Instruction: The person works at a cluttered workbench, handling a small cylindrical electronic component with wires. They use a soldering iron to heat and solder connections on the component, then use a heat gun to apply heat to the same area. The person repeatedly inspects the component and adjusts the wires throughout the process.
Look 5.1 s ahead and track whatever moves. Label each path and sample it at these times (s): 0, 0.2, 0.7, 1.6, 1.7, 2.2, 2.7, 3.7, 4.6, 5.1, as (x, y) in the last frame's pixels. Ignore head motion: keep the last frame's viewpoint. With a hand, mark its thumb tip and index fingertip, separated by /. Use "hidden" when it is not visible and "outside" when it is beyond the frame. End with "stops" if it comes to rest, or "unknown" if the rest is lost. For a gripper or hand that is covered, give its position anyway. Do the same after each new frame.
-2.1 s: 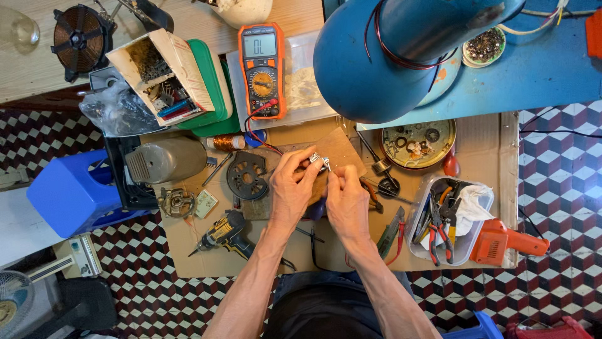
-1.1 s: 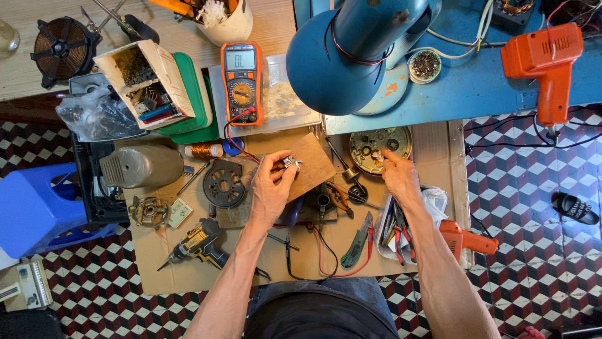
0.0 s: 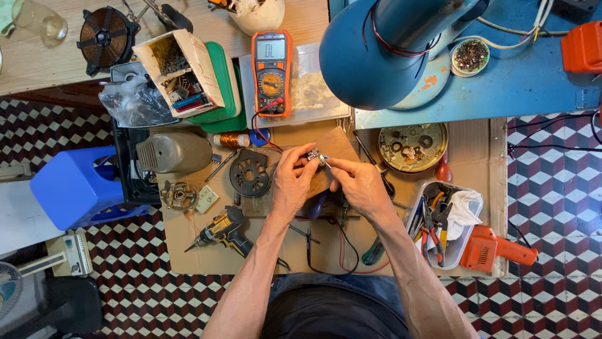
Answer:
left hand: (315, 161)/(312, 146) (315, 160)/(312, 145) (315, 159)/(312, 145) (316, 160)/(311, 145) (316, 160)/(311, 145) (316, 159)/(311, 145) (320, 167)/(315, 147) (325, 168)/(315, 151) (327, 172)/(321, 156) (327, 173)/(320, 159)
right hand: (334, 167)/(325, 159) (332, 168)/(324, 159) (334, 167)/(324, 159) (332, 164)/(331, 172) (331, 164)/(330, 172) (328, 163)/(329, 167) (330, 161)/(329, 164) (336, 165)/(338, 168) (337, 172)/(332, 164) (338, 171)/(331, 165)

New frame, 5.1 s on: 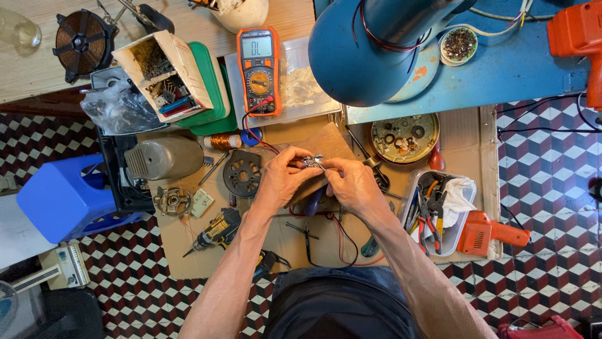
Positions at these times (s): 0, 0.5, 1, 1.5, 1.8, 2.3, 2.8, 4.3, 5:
small metal electronic component: (312, 162) (312, 161) (312, 158) (311, 159) (316, 161) (337, 163) (341, 158) (353, 153) (356, 155)
small thin metal blade: (322, 168) (322, 166) (322, 162) (352, 162) (369, 161) (374, 167) (381, 175) (365, 162) hidden
left hand: (318, 172)/(311, 158) (317, 170)/(308, 157) (315, 166)/(306, 154) (316, 166)/(310, 157) (317, 167)/(312, 153) (332, 173)/(329, 153) (340, 167)/(331, 149) (352, 162)/(341, 153) (355, 162)/(344, 151)
right hand: (330, 169)/(322, 164) (329, 169)/(322, 165) (328, 168)/(326, 154) (326, 170)/(320, 155) (378, 154)/(372, 144) (419, 151)/(418, 144) (377, 183)/(373, 166) (367, 170)/(361, 150) (377, 167)/(371, 157)

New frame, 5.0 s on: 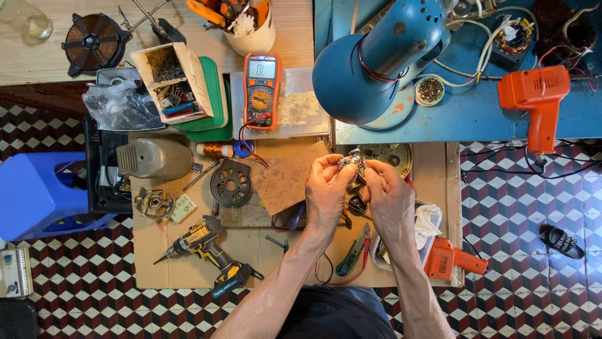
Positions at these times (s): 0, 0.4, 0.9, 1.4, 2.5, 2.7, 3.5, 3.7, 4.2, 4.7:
left hand: (351, 166)/(340, 157) (353, 167)/(340, 156) (354, 169)/(341, 156) (358, 167)/(344, 153) (354, 161)/(349, 151) (354, 162)/(350, 150) (352, 157)/(352, 152) stops
right hand: (368, 173)/(363, 165) (364, 176)/(360, 160) (363, 176)/(360, 161) (366, 175)/(362, 159) (376, 174)/(372, 157) (374, 171)/(368, 155) stops

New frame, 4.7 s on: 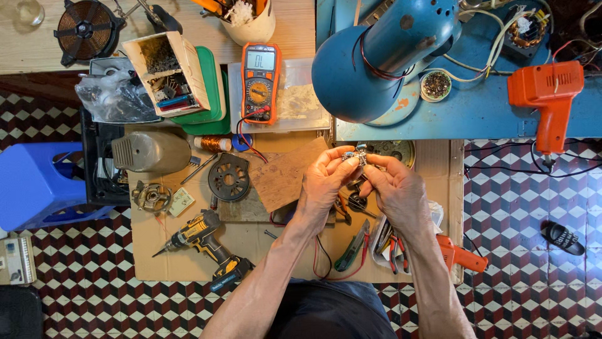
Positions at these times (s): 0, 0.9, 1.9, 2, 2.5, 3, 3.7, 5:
small metal electronic component: (356, 155) (359, 155) (360, 158) (362, 157) (364, 162) (369, 166) (351, 168) (326, 226)
small thin metal blade: hidden hidden hidden hidden (369, 172) (381, 173) (395, 174) hidden
left hand: (351, 161)/(352, 149) (354, 160)/(354, 147) (356, 162)/(359, 148) (357, 164)/(360, 149) (360, 166)/(362, 153) (360, 168)/(366, 154) (351, 169)/(353, 152) (314, 229)/(326, 205)
right hand: (369, 168)/(364, 158) (372, 171)/(366, 158) (373, 174)/(364, 172) (375, 174)/(365, 171) (373, 175)/(363, 177) (379, 182)/(371, 179) (396, 182)/(397, 165) (340, 236)/(342, 213)

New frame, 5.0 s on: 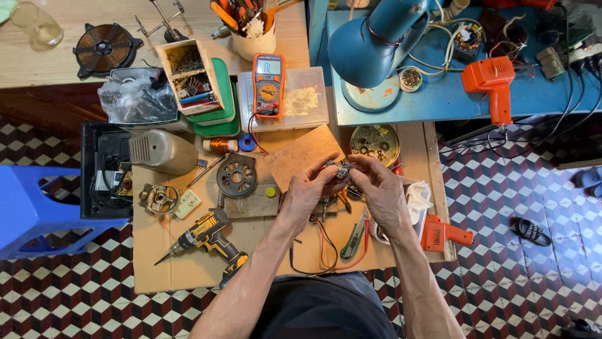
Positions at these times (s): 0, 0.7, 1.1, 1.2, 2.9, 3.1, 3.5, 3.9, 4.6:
small metal electronic component: (340, 169) (308, 184) (257, 217) (255, 215) hidden hidden (355, 194) (373, 200) (350, 203)
orange soldering gun: (438, 234) (438, 234) (438, 234) (438, 234) (438, 234) (438, 234) (438, 234) (432, 232) (456, 231)
left hand: (332, 167)/(338, 155) (300, 177)/(304, 173) (250, 211)/(256, 201) (251, 213)/(252, 201) unknown
right hand: (353, 172)/(352, 158) (394, 241)/(393, 236) (372, 264)/(379, 249) (368, 267)/(379, 246) (488, 98)/(509, 87) (475, 105)/(497, 96) (514, 162)/(504, 163) (445, 241)/(447, 216) (465, 245)/(472, 228)

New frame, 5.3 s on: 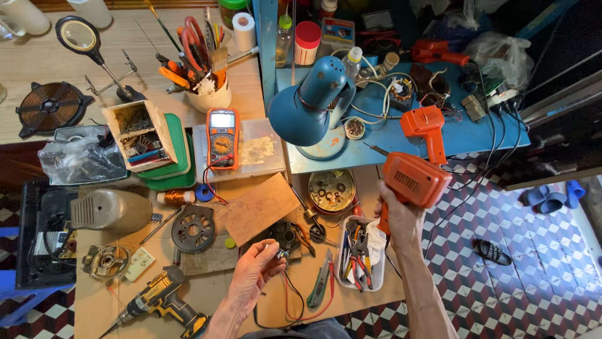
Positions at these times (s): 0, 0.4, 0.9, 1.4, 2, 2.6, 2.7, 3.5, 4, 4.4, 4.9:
small metal electronic component: (280, 253) (276, 250) (279, 237) (268, 225) (275, 198) (278, 196) stops
orange soldering gun: (412, 183) (394, 149) (391, 153) (395, 166) (365, 210) (367, 214) (366, 214) (365, 215) (365, 216) (362, 215) (355, 215)
left hand: (272, 247)/(274, 244) (265, 247)/(268, 242) (268, 234)/(273, 233) (262, 227)/(268, 223) (268, 203)/(274, 201) (280, 203)/(279, 193) (282, 203)/(281, 191) (285, 204)/(282, 191) (286, 202)/(286, 191) (287, 203)/(283, 194) (283, 206)/(282, 195)
right hand: (381, 186)/(384, 185) (369, 157)/(372, 161) (367, 162)/(370, 165) (372, 177)/(375, 177) (344, 224)/(346, 218) (345, 229)/(346, 225) (344, 231)/(345, 229) (343, 233)/(345, 229) (341, 233)/(341, 230) (339, 233)/(342, 227) (332, 234)/(333, 230)

